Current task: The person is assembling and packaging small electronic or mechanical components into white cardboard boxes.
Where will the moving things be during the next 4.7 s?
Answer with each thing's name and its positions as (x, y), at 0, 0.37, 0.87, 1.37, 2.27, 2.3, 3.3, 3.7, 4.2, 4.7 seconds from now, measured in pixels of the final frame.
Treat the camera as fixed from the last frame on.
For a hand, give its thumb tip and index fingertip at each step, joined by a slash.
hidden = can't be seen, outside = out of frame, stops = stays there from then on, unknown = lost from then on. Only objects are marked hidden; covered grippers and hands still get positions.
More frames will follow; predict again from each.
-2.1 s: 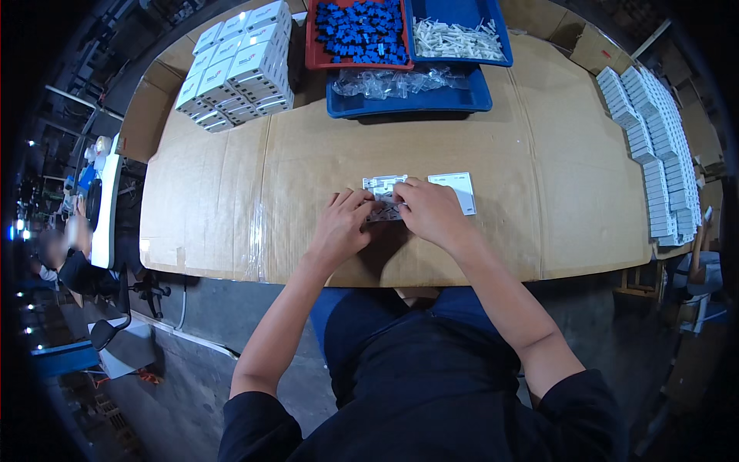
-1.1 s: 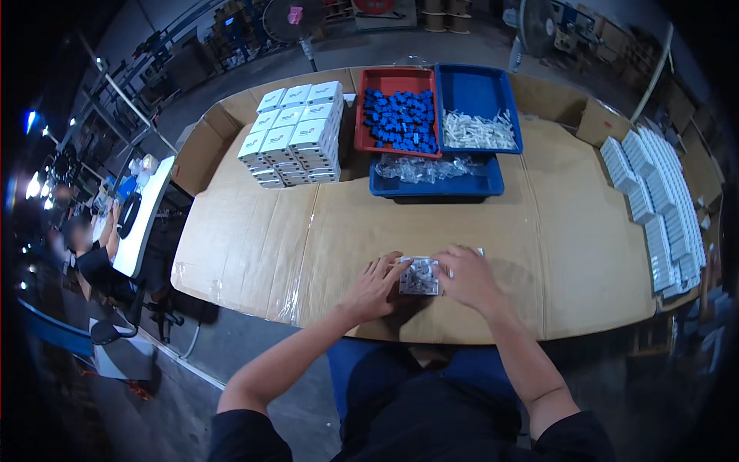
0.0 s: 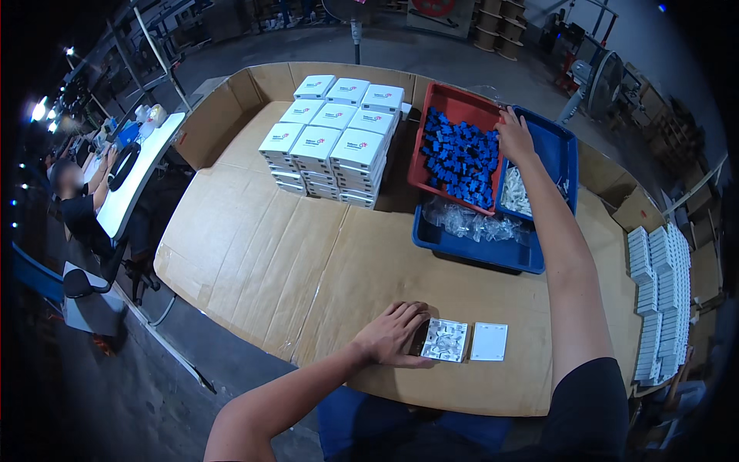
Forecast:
white square box lid: (488, 342) (488, 342) (488, 342) (488, 342) (488, 342) (488, 342) (488, 342) (482, 339) (498, 347) (510, 330)
small blue connector: hidden hidden (542, 221) (505, 267) (455, 317) (452, 318) (437, 321) (436, 316) (440, 317) (443, 331)
left hand: (428, 362)/(427, 314) (429, 361)/(431, 315) (424, 359)/(425, 312) (425, 359)/(430, 312) (425, 356)/(428, 312) (425, 357)/(428, 313) (426, 356)/(431, 311) (421, 351)/(432, 305) (450, 369)/(433, 315) (435, 359)/(413, 316)
right hand: (501, 138)/(498, 131) (515, 152)/(516, 145) (539, 235)/(548, 230) (526, 268)/(508, 251) (453, 324)/(458, 309) (452, 324)/(456, 309) (438, 332)/(438, 319) (464, 350)/(466, 321) (505, 361)/(506, 349) (506, 340)/(525, 320)

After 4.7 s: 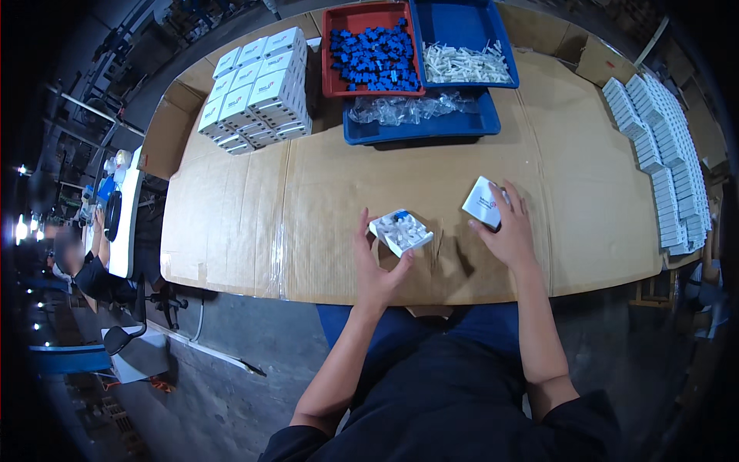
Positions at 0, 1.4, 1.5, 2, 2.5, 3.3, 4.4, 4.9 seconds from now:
white plastic box base: (401, 232) (429, 260) (429, 261) (428, 259) (433, 261) (432, 258) (436, 271) (433, 259)
white square box lid: (486, 202) (439, 245) (435, 247) (429, 246) (431, 249) (431, 244) (435, 260) (439, 256)
small blue connector: (401, 216) (449, 269) (450, 270) (450, 266) (454, 268) (453, 268) hidden hidden
small clear bag of parts: (401, 233) (427, 260) (427, 261) (426, 258) (431, 259) (430, 255) hidden hidden
left hand: (407, 249)/(365, 211) (395, 242)/(435, 237) (395, 242)/(434, 237) (398, 238)/(436, 233) (407, 237)/(441, 235) (408, 235)/(440, 234) (406, 233)/(438, 231) (445, 275)/(435, 224)
right hand: (486, 214)/(499, 187) (438, 241)/(417, 232) (433, 245)/(414, 236) (430, 243)/(413, 234) (428, 246)/(413, 239) (427, 241)/(413, 237) (437, 267)/(422, 243) (439, 287)/(435, 245)

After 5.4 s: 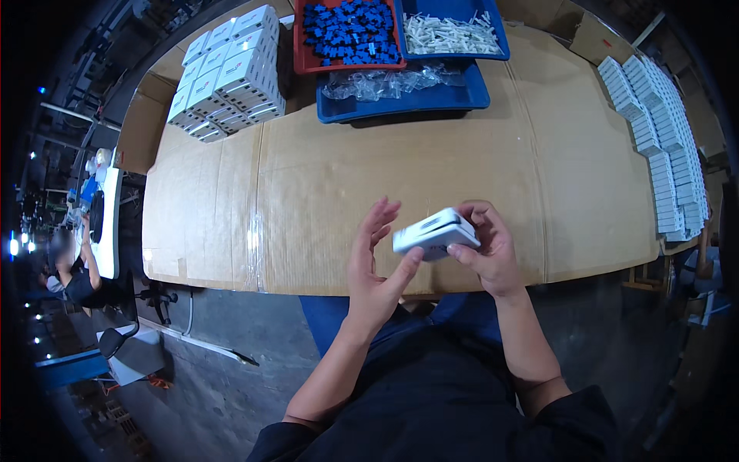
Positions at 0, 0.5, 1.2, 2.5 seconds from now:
white plastic box base: (438, 239) (426, 255) (430, 262) (421, 225)
white square box lid: (432, 226) (427, 267) (431, 270) hidden
left hand: (418, 249)/(391, 202) (429, 277)/(415, 238) (431, 282)/(424, 252) (405, 241)/(398, 222)
right hand: (449, 251)/(457, 214) (445, 274)/(446, 241) (445, 276)/(447, 252) (461, 235)/(467, 195)

